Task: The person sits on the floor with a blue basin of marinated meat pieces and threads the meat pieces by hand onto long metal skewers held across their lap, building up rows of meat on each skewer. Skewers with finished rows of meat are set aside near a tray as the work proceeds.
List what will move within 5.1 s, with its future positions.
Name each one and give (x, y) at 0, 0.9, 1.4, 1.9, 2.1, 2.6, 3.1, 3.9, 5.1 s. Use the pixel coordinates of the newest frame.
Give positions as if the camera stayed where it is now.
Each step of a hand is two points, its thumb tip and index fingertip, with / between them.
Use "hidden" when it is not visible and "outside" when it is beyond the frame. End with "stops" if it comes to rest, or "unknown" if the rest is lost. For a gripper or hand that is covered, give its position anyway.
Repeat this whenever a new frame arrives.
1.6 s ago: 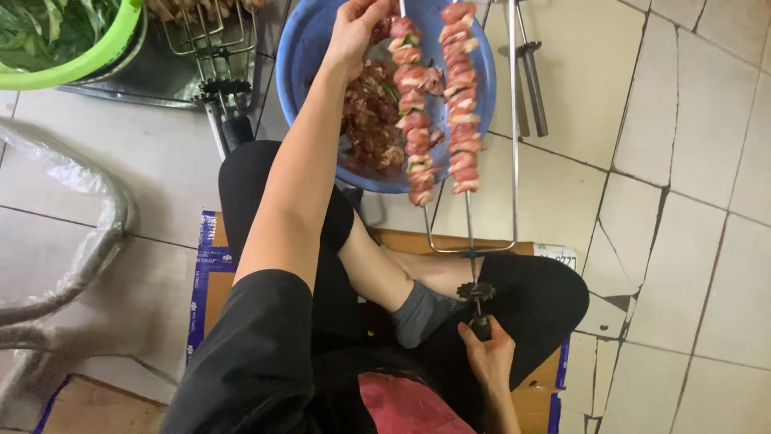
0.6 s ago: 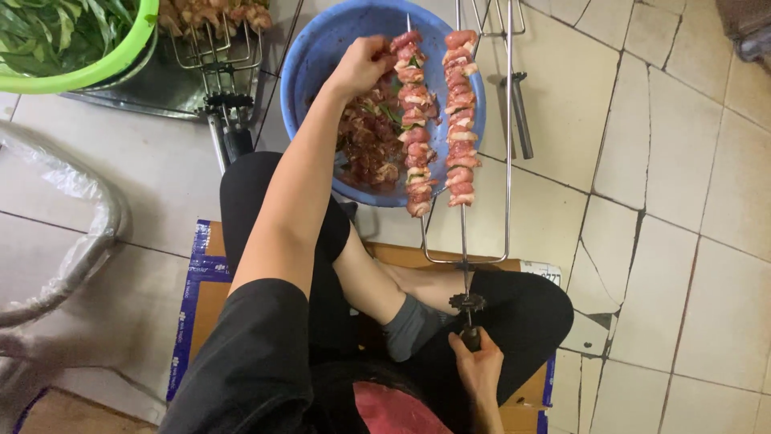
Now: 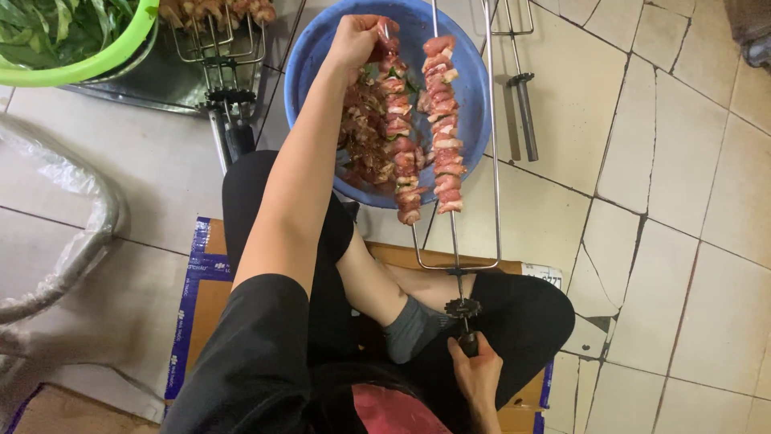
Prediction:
three-pronged metal skewer with meat: (448, 188) (453, 190) (478, 186) (464, 187) (461, 187) (457, 186) (468, 186) (462, 179) (424, 126)
red meat piece: (385, 33) (398, 21) (431, 31) (404, 30) (402, 18) (403, 18) (420, 32) (416, 25) (379, 18)
left hand: (385, 20)/(396, 29) (390, 22)/(405, 22) (418, 24)/(429, 5) (396, 10)/(402, 13) (394, 5)/(404, 0) (395, 4)/outside (401, 42)/(426, 18) (412, 5)/(428, 32) (409, 88)/(393, 99)
right hand: (453, 338)/(461, 343) (455, 341)/(460, 345) (458, 339)/(462, 345) (456, 339)/(460, 344) (455, 339)/(460, 344) (454, 339)/(461, 345) (456, 338)/(462, 346) (452, 331)/(459, 337) (394, 214)/(390, 210)

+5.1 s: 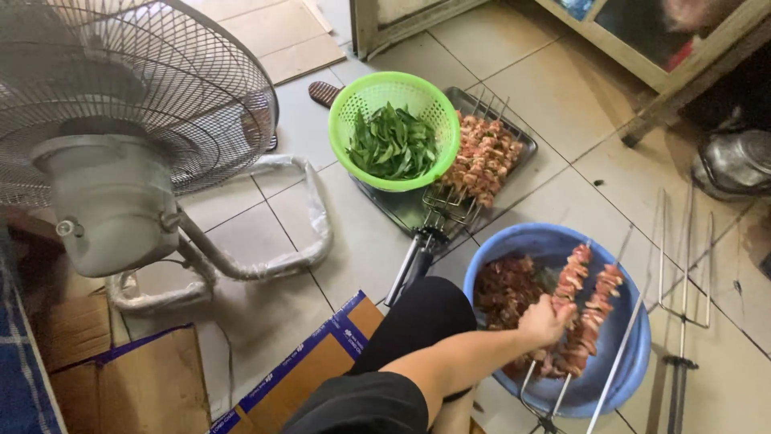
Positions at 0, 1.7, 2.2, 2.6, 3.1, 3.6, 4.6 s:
three-pronged metal skewer with meat: (581, 345) hidden hidden hidden (576, 348) (577, 348) (596, 351)
left hand: (574, 307)/(551, 305) (549, 302)/(536, 309) (555, 309)/(541, 319) (554, 305)/(546, 309) (553, 312)/(543, 319) (557, 311)/(550, 320) (580, 237)/(606, 269)

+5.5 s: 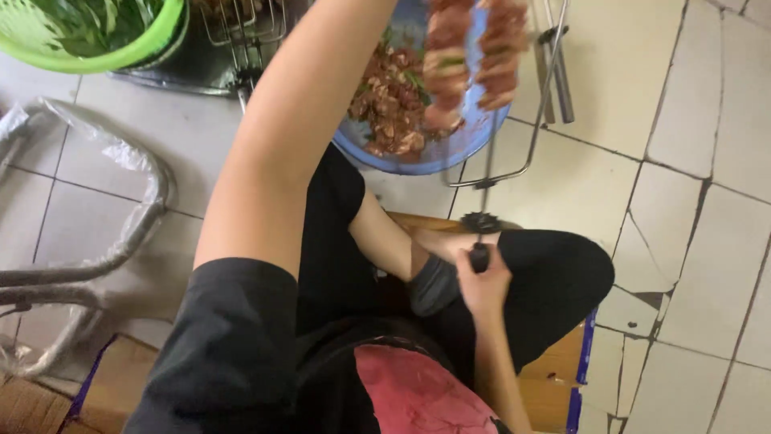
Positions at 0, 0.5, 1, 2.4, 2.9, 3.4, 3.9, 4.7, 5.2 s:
three-pronged metal skewer with meat: (498, 84) (525, 146) (500, 166) (449, 164) (450, 166) (442, 170) (438, 163) (458, 169) (466, 166)
pale fatty meat piece: hidden (459, 72) (450, 69) (385, 31) (396, 31) hidden hidden (386, 23) (372, 60)
right hand: (462, 254)/(472, 254) (471, 307)/(473, 312) (458, 314)/(461, 321) (441, 305)/(446, 314) (441, 306)/(445, 313) (441, 307)/(446, 310) (434, 303)/(439, 305) (445, 317)/(449, 324) (447, 313)/(450, 319)

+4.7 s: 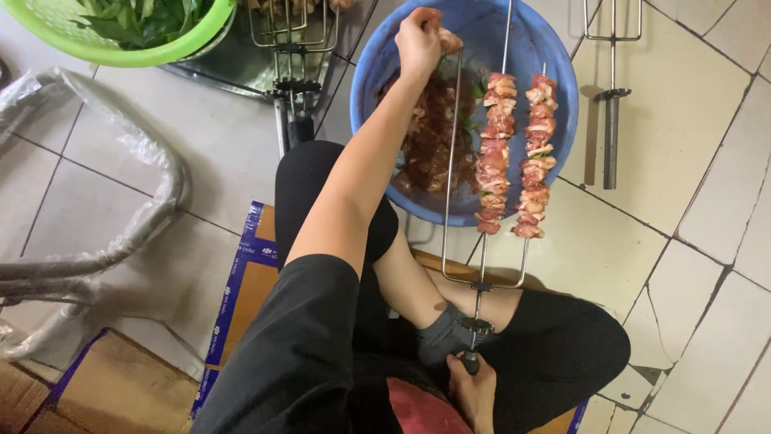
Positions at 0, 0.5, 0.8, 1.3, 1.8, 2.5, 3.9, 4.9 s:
three-pronged metal skewer with meat: (492, 207) (500, 206) (493, 201) (475, 198) (475, 200) (478, 198) (484, 195) (480, 202)
pale fatty meat piece: (447, 41) (422, 75) (426, 86) (439, 39) (450, 44) (439, 59) (454, 84) (449, 89)
left hand: (434, 18)/(439, 16) (425, 67)/(427, 50) (415, 78)/(425, 72) (443, 43)/(438, 46) (448, 36)/(449, 43) (433, 67)/(434, 74) (404, 90)/(406, 72) (451, 37)/(463, 41)
right hand: (452, 358)/(455, 366) (455, 355)/(457, 362) (452, 349)/(454, 356) (447, 348)/(450, 357) stops

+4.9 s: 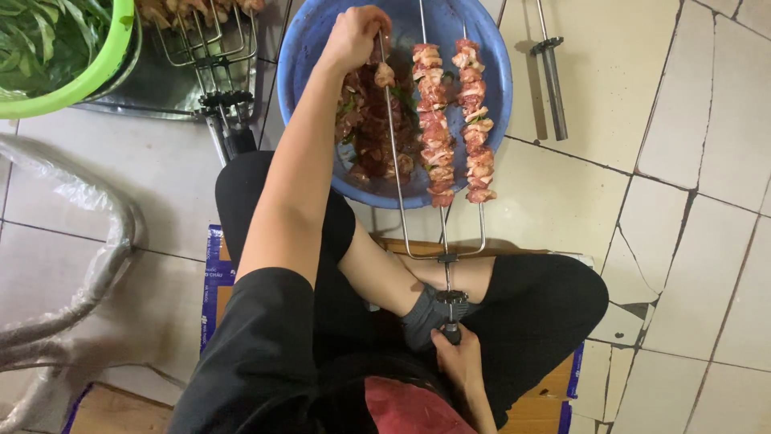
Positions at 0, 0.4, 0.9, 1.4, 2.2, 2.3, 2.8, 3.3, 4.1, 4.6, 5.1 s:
pink meat piece with fat: (378, 31) (377, 49) (374, 13) (375, 20) (367, 5) (365, 3) (371, 20) (369, 16) (396, 53) (390, 58) (386, 32)
left hand: (373, 21)/(386, 23) (367, 63)/(374, 53) (367, 10)/(373, 3) (376, 10)/(377, 9) unknown

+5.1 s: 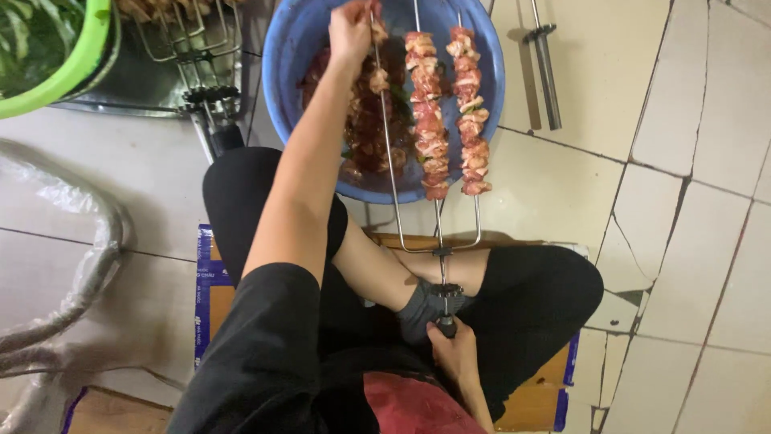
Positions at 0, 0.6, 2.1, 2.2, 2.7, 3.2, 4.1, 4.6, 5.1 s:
pale fatty meat piece: (378, 81) (399, 78) (396, 81) (395, 81) (384, 87) stops
pink meat piece with fat: (377, 27) (399, 55) (394, 57) (397, 56) (381, 62) stops
small red meat piece: hidden hidden (357, 44) (352, 18) (371, 21) (379, 16) (377, 40) (378, 38) (381, 49)
small green leaf piece: hidden hidden hidden hidden hidden hidden hidden (381, 6) (389, 37)
left hand: (372, 6)/(381, 14) (391, 46)/(399, 43) (367, 47)/(363, 43) (359, 24)/(363, 21) (373, 10)/(383, 12) (375, 8)/(385, 6) (362, 44)/(365, 45) (373, 5)/(383, 6) (365, 42)/(382, 25)

